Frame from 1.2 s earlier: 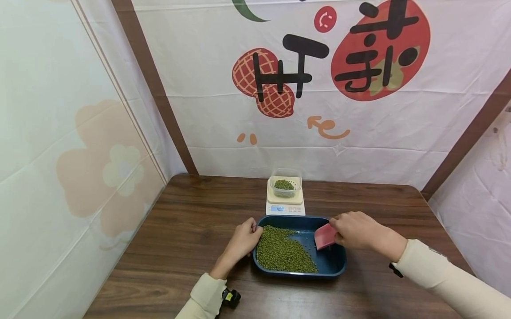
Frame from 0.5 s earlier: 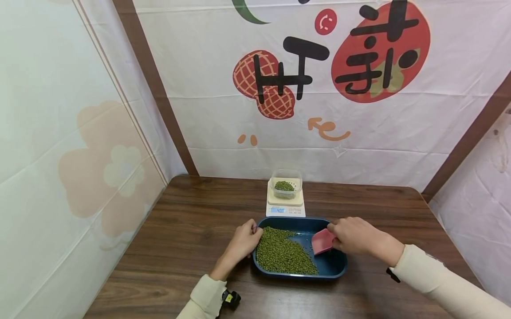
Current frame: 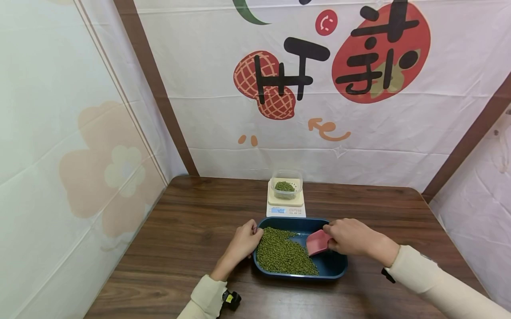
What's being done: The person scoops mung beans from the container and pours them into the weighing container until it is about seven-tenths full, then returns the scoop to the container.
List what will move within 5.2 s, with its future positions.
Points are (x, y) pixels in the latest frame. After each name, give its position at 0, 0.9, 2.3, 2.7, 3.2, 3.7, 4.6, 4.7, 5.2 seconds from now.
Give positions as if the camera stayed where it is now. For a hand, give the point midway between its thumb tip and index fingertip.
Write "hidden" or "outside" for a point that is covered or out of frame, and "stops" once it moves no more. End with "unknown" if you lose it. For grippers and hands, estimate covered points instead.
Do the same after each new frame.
pink plastic scoop: (319, 242) (309, 241) (302, 240) (299, 241) (295, 240) (292, 241) (287, 241) (286, 241) (281, 242)
right hand: (317, 239) (308, 239) (300, 240) (296, 239) (293, 239) (290, 241) (284, 243) (283, 243) (278, 244)

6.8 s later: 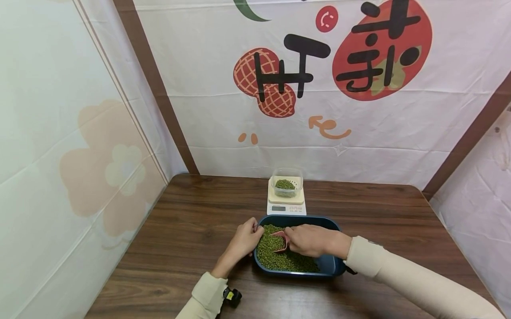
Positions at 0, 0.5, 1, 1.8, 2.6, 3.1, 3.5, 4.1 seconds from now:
pink plastic scoop: (282, 241) (282, 240) (284, 238) (288, 230) (292, 219) (293, 208) (294, 200) (297, 190)
right hand: (279, 244) (284, 241) (289, 239) (294, 232) (298, 222) (299, 213) (298, 205) (300, 195)

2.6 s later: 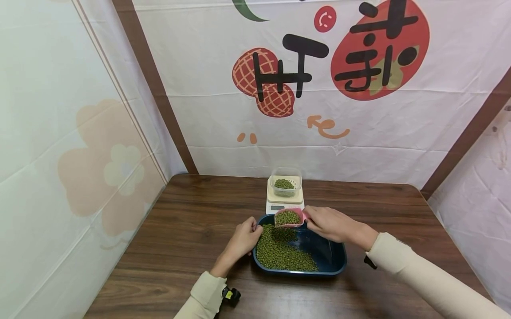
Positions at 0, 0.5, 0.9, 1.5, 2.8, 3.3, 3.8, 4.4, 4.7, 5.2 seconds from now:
pink plastic scoop: (291, 218) (292, 208) (293, 200) (296, 189) (298, 179) stops
right hand: (297, 221) (298, 212) (297, 204) (299, 195) (300, 183) stops

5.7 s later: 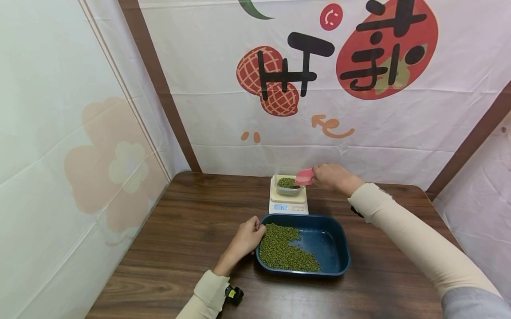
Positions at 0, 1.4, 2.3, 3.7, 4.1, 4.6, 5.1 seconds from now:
pink plastic scoop: (305, 177) (307, 179) (309, 196) (319, 224) (323, 232) (328, 244) (328, 248)
right hand: (305, 179) (309, 182) (311, 200) (324, 226) (327, 232) (329, 242) (328, 245)

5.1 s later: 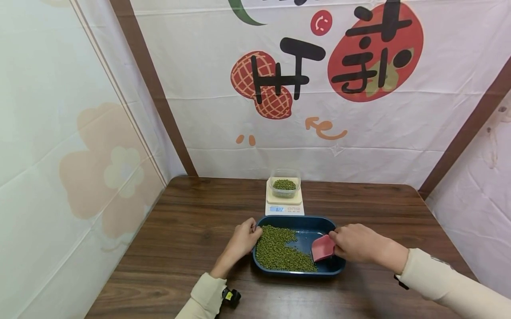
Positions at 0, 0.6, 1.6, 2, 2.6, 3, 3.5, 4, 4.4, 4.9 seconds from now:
pink plastic scoop: (323, 247) (319, 249) (309, 249) (306, 249) (300, 249) (296, 247) (292, 247) (289, 247) (285, 246) (281, 248)
right hand: (323, 245) (318, 246) (309, 248) (306, 249) (300, 249) (296, 248) (291, 247) (286, 246) (283, 247) (280, 250)

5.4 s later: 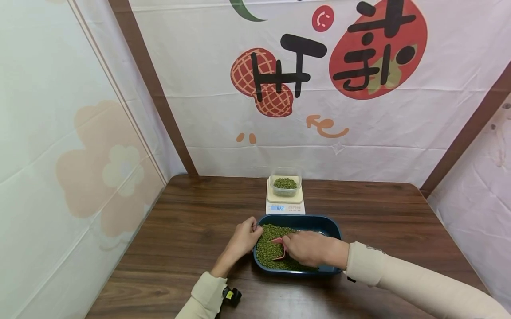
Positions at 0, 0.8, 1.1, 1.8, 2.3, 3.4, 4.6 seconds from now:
pink plastic scoop: (279, 248) (279, 249) (281, 249) (283, 245) (283, 240) (286, 230) (289, 214)
right hand: (277, 251) (276, 251) (279, 251) (284, 247) (289, 242) (291, 232) (295, 218)

